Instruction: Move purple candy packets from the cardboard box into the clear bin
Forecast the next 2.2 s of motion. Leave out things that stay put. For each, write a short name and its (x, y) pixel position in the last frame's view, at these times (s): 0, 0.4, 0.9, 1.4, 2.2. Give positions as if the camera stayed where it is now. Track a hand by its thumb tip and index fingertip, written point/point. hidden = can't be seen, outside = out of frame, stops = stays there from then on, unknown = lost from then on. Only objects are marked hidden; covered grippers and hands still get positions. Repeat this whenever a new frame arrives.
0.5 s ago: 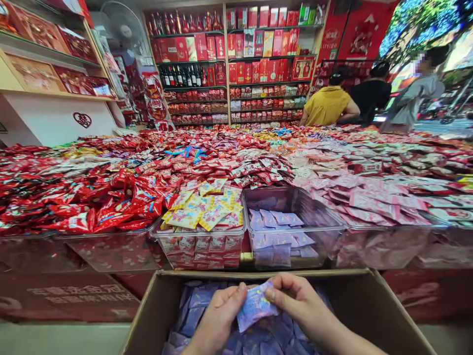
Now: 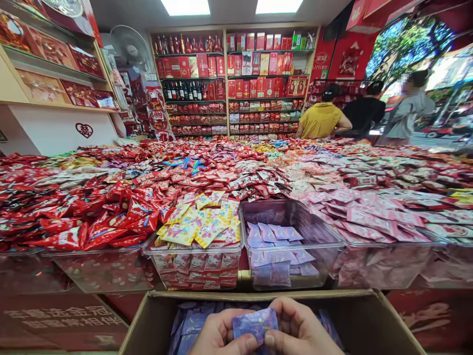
purple candy packet: (255, 324) (255, 322) (255, 319) (253, 322) (266, 331)

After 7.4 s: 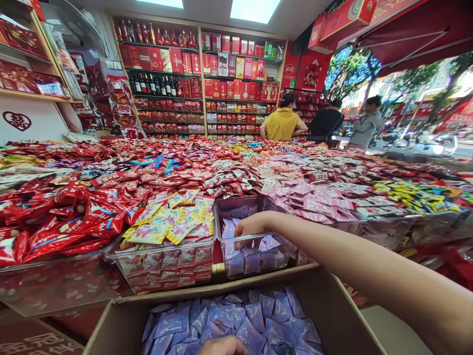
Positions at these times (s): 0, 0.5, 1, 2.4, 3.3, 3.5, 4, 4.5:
purple candy packet: hidden hidden (245, 345) (231, 308) (238, 318) (240, 315) (245, 317) (271, 221)
right hand: (234, 255)/(237, 254) (239, 245)/(243, 245) (235, 215)/(230, 215) (243, 315)/(242, 305) (246, 332)/(243, 314) (246, 323)/(246, 308) (252, 328)/(244, 316) (277, 223)/(271, 219)

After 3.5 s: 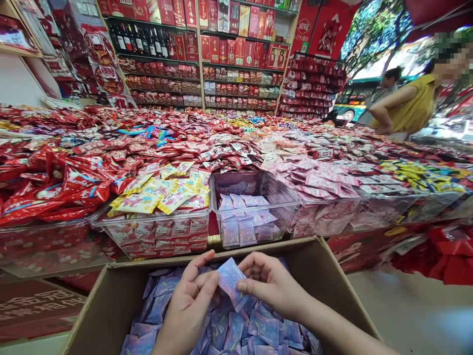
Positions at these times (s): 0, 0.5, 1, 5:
purple candy packet: (231, 281) (236, 284) (268, 194) hidden
left hand: (222, 273)/(213, 253) (228, 292)/(219, 260) unknown
right hand: (237, 288)/(238, 275) (243, 293)/(235, 282) (274, 197)/(268, 193) (232, 303)/(223, 306)

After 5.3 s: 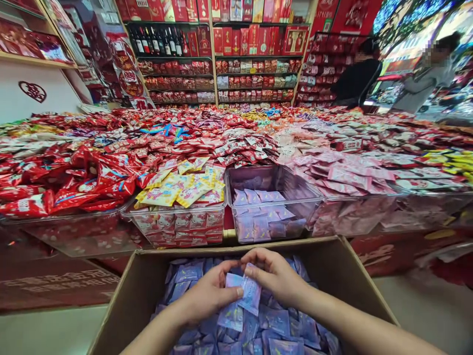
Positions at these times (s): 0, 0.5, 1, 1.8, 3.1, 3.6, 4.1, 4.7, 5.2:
purple candy packet: (251, 293) (245, 274) (241, 266) (264, 173) (273, 219) (275, 226) stops
purple candy packet: (232, 303) (224, 281) (217, 270) (224, 277) (226, 286) (228, 278) (228, 273) (241, 271) (239, 265)
left hand: (249, 294)/(249, 269) (242, 275)/(235, 249) (236, 263)/(225, 239) (237, 271)/(235, 252) (238, 283)/(243, 272) (234, 285)/(231, 250) (233, 279)/(219, 236) (237, 284)/(241, 247) (234, 263)/(224, 245)
right hand: (246, 271)/(242, 264) (250, 264)/(248, 254) (249, 266)/(255, 266) (266, 176)/(268, 169) (274, 218)/(275, 210) (269, 203)/(273, 205) (236, 301)/(242, 278) (246, 283)/(243, 270) (264, 254)/(253, 241)

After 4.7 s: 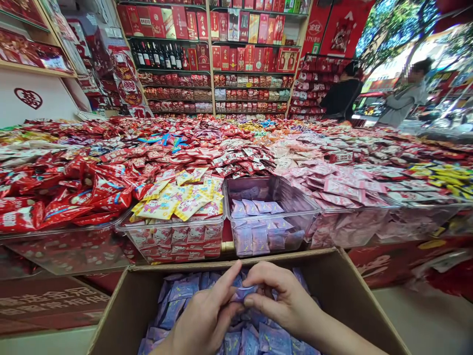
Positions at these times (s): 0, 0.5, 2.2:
left hand: (238, 306)/(242, 264) (235, 282)/(224, 262) (239, 288)/(243, 278)
right hand: (248, 305)/(245, 290) (266, 272)/(255, 257) (258, 298)/(251, 280)

